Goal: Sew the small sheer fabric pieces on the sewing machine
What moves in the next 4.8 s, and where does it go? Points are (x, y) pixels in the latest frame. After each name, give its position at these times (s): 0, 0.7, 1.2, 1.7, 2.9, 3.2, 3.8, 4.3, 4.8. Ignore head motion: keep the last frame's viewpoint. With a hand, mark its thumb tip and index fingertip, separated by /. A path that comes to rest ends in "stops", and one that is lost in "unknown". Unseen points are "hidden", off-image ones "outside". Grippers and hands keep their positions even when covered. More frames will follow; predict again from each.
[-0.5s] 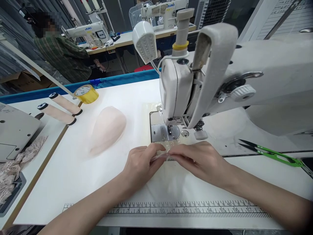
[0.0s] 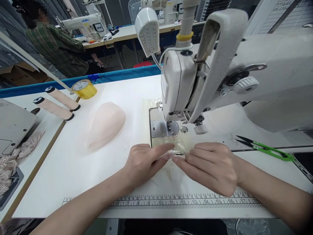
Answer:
small sheer fabric piece: (169, 157) (173, 142) (172, 140) (173, 140) (175, 139) (171, 142) (173, 136) (172, 142) (172, 139)
left hand: (169, 153)/(170, 151) (172, 153)/(175, 144) (174, 149)/(175, 137) (176, 150)/(174, 135) (172, 146)/(173, 137) (164, 168)/(168, 160) (171, 140)/(167, 143) (173, 157)/(172, 155) (169, 159)/(176, 147)
right hand: (183, 162)/(176, 163) (173, 134)/(174, 138) (181, 137)/(175, 131) (183, 134)/(177, 130) (189, 137)/(185, 135) (189, 153)/(191, 160) (185, 132)/(183, 135) (187, 145)/(183, 152) (186, 142)/(181, 149)

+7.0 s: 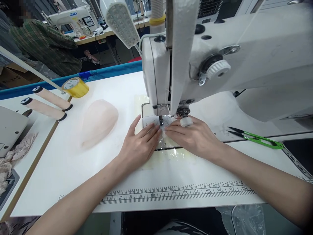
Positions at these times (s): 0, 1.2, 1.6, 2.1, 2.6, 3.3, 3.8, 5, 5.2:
left hand: (157, 139)/(165, 131) (156, 133)/(162, 125) (160, 136)/(160, 121) (149, 132)/(159, 126) (152, 138)/(163, 129) (162, 144)/(165, 131) (163, 143)/(166, 130) (157, 146)/(163, 135) (158, 145)/(164, 134)
right hand: (173, 130)/(167, 132) (175, 123)/(168, 127) (176, 124)/(169, 127) (173, 135)/(162, 136) (173, 137)/(168, 139) (170, 128)/(170, 129) (170, 128)/(168, 125) (172, 140)/(169, 143) (172, 139)/(169, 143)

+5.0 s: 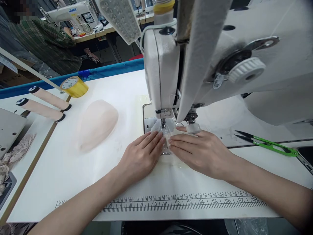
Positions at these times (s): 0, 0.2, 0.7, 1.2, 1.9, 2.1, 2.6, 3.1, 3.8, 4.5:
small sheer fabric piece: (165, 134) (166, 133) (164, 130) (163, 128) (162, 126) (162, 125) (161, 123) (160, 125) (160, 146) (156, 142)
left hand: (159, 151)/(166, 139) (160, 150)/(166, 138) (159, 145)/(167, 134) (159, 142)/(166, 133) (164, 146)/(165, 132) (164, 145)/(165, 131) (162, 139)/(161, 123) (161, 139)/(155, 126) (154, 143)/(151, 147) (154, 147)/(159, 144)
right hand: (175, 145)/(172, 148) (176, 144)/(172, 148) (177, 140)/(170, 142) (176, 138)/(168, 138) (171, 138)/(167, 134) (170, 139)/(167, 133) (169, 137)/(166, 127) (172, 136)/(172, 130) (164, 156)/(166, 146) (168, 149)/(167, 144)

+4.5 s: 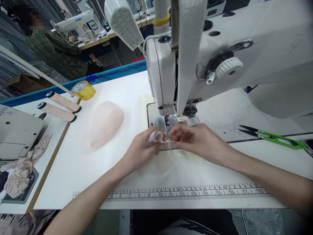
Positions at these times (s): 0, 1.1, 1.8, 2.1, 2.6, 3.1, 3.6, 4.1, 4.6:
small sheer fabric piece: (160, 138) (161, 144) (161, 143) (160, 144) (159, 152) (163, 138) (169, 136) (170, 134) (170, 134)
left hand: (159, 143)/(163, 140) (164, 140)/(168, 140) (163, 139)/(165, 143) (164, 140)/(163, 145) (167, 146)/(172, 144) (165, 140)/(162, 128) (170, 149)/(173, 137) (170, 145)/(172, 132) (169, 142)/(171, 130)
right hand: (172, 143)/(171, 139) (173, 140)/(170, 142) (174, 141)/(170, 142) (174, 141)/(167, 142) (184, 156)/(172, 159) (173, 133)/(172, 138) (173, 128)/(172, 131) (180, 131)/(178, 133) (181, 130)/(176, 130)

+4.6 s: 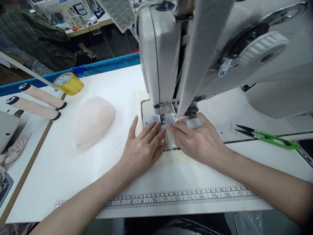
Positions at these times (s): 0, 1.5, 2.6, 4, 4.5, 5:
small sheer fabric piece: (166, 134) (166, 127) (165, 128) (163, 126) stops
left hand: (165, 144)/(167, 130) (161, 132)/(163, 134) (160, 145)/(169, 135) (158, 137)/(167, 128) (160, 139)/(165, 126) (154, 134)/(158, 130)
right hand: (178, 130)/(172, 129) (175, 127)/(173, 132) (177, 132)/(173, 138) (171, 130)/(172, 130) (170, 130)/(173, 130) (176, 136)/(165, 138)

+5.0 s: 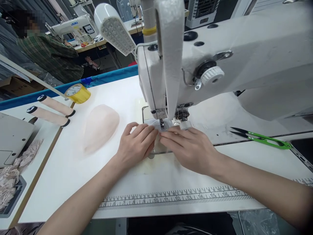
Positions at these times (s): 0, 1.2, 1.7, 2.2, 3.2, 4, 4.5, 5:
small sheer fabric piece: (161, 127) (164, 133) (166, 130) (165, 129) (163, 127) (162, 126) (160, 126) (161, 153)
left hand: (153, 137)/(158, 133) (156, 140)/(165, 132) (156, 140)/(164, 131) (155, 141)/(164, 132) (155, 139)/(163, 129) (153, 135)/(159, 122) (152, 134)/(156, 121) (157, 154)/(153, 159)
right hand: (174, 138)/(164, 141) (170, 132)/(170, 128) (171, 141)/(170, 135) (176, 134)/(171, 139) (173, 132)/(169, 136) (168, 135)/(166, 130) (169, 135)/(166, 128) (170, 161)/(165, 148)

